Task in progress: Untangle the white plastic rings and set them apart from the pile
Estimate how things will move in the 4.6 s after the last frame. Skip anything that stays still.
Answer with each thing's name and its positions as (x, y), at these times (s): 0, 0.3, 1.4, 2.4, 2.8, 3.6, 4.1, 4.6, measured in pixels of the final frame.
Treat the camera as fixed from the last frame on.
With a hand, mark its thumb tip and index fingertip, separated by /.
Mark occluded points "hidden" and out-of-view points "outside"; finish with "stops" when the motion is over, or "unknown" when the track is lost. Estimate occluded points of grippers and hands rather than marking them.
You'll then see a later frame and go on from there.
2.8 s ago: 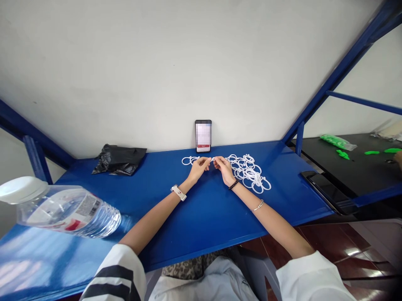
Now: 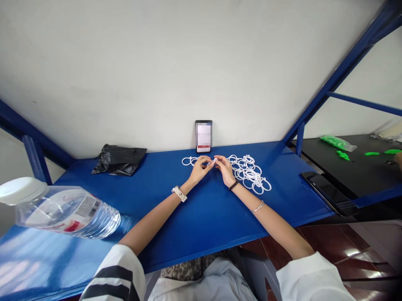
white plastic ring: (210, 163) (211, 163) (209, 163) (213, 170) (214, 174) (214, 174) (211, 169) (205, 163)
left hand: (214, 164)/(213, 163) (215, 165)/(211, 160) (210, 160)/(206, 158) (212, 161)/(211, 163) (213, 163)/(213, 164) (206, 168)/(209, 159) (206, 166)/(209, 166) (201, 162)/(202, 160)

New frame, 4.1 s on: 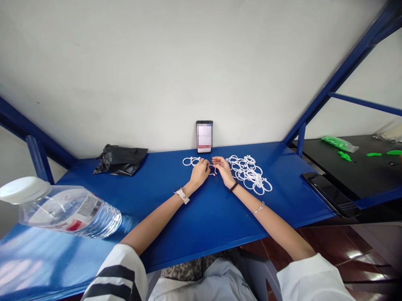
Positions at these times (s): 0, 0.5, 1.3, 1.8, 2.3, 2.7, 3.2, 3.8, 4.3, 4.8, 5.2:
white plastic ring: (212, 170) (206, 163) (207, 157) (208, 161) (208, 162) (209, 162) (210, 163) (213, 164) stops
left hand: (206, 166)/(210, 166) (202, 162)/(203, 160) (211, 160)/(205, 155) (212, 160)/(210, 161) (212, 160)/(211, 164) (212, 160)/(211, 165) (217, 164)/(211, 160) (212, 161)/(211, 165) (212, 163)/(208, 169) (214, 163)/(210, 171) (211, 157)/(203, 168)
right hand: (214, 164)/(213, 159) (212, 162)/(209, 162) (212, 160)/(211, 159) (215, 158)/(210, 159) (215, 160)/(211, 160) (214, 160)/(212, 161) (215, 160)/(212, 157) (213, 161)/(210, 158) (213, 160)/(211, 161) (213, 160)/(211, 162) (215, 156)/(214, 164)

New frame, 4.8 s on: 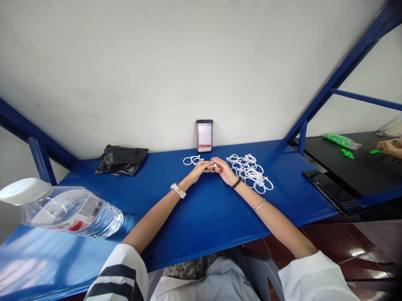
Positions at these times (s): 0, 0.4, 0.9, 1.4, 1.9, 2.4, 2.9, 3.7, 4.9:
left hand: (215, 162)/(210, 170) (211, 157)/(203, 167) (209, 157)/(209, 160) (207, 157)/(211, 155) (209, 158)/(212, 154) (208, 164)/(209, 151) (208, 163)/(207, 149) (207, 162)/(206, 149) (217, 164)/(217, 162)
right hand: (213, 159)/(212, 162) (215, 156)/(214, 163) (215, 158)/(212, 156) (216, 158)/(216, 153) (216, 158)/(214, 153) (217, 157)/(217, 155) (217, 157)/(217, 155) (216, 157)/(216, 155) (216, 158)/(215, 158)

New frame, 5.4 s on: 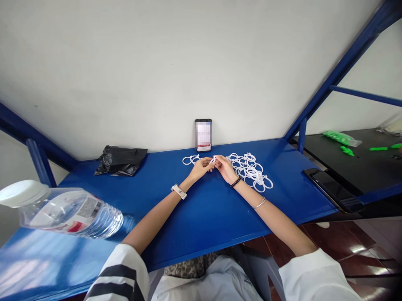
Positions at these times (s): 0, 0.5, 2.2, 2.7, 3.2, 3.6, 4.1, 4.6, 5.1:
left hand: (216, 163)/(215, 161) (216, 163)/(216, 163) (213, 158)/(212, 168) (212, 157)/(214, 167) (212, 159)/(213, 164) (211, 160)/(210, 168) (213, 156)/(208, 166) (210, 156)/(212, 156) (216, 160)/(216, 155)

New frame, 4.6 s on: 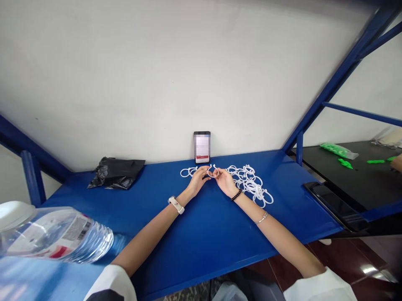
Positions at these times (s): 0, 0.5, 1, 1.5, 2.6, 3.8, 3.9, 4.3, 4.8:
left hand: (207, 168)/(209, 168) (213, 173)/(213, 168) (213, 173)/(214, 169) (214, 175)/(212, 171) (214, 176)/(212, 172) (214, 174)/(211, 172) (214, 174)/(211, 174) (211, 170)/(208, 179) (209, 169)/(207, 180)
right hand: (217, 167)/(218, 173) (211, 173)/(209, 173) (212, 171)/(211, 172) (212, 171)/(211, 170) (210, 172)/(209, 171) (212, 171)/(211, 173) (213, 170)/(212, 175) (214, 170)/(210, 181) (214, 169)/(212, 180)

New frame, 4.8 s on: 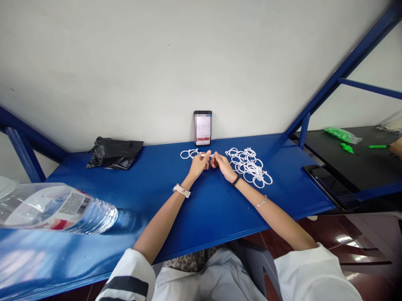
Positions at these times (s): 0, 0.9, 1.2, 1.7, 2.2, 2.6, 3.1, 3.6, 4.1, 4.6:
white plastic ring: (207, 155) (207, 155) (207, 156) (207, 155) (197, 153) (203, 154) (199, 154) (195, 155) stops
white plastic ring: hidden hidden hidden hidden hidden hidden (232, 149) (221, 155) (214, 158) (212, 156)
left hand: (211, 150)/(208, 162) (212, 151)/(208, 163) (212, 151)/(208, 163) (212, 152)/(209, 161) (197, 154)/(197, 150) (198, 155)/(202, 153) (204, 158)/(208, 160) (218, 163)/(217, 159) (218, 161)/(214, 157) (215, 157)/(211, 155)
right hand: (216, 151)/(213, 162) (218, 150)/(216, 162) (218, 149)/(216, 162) (217, 149)/(216, 162) (217, 153)/(213, 155) (229, 154)/(226, 150) (234, 146)/(231, 148) (221, 153)/(217, 153) (218, 152)/(212, 151) (217, 152)/(210, 150)

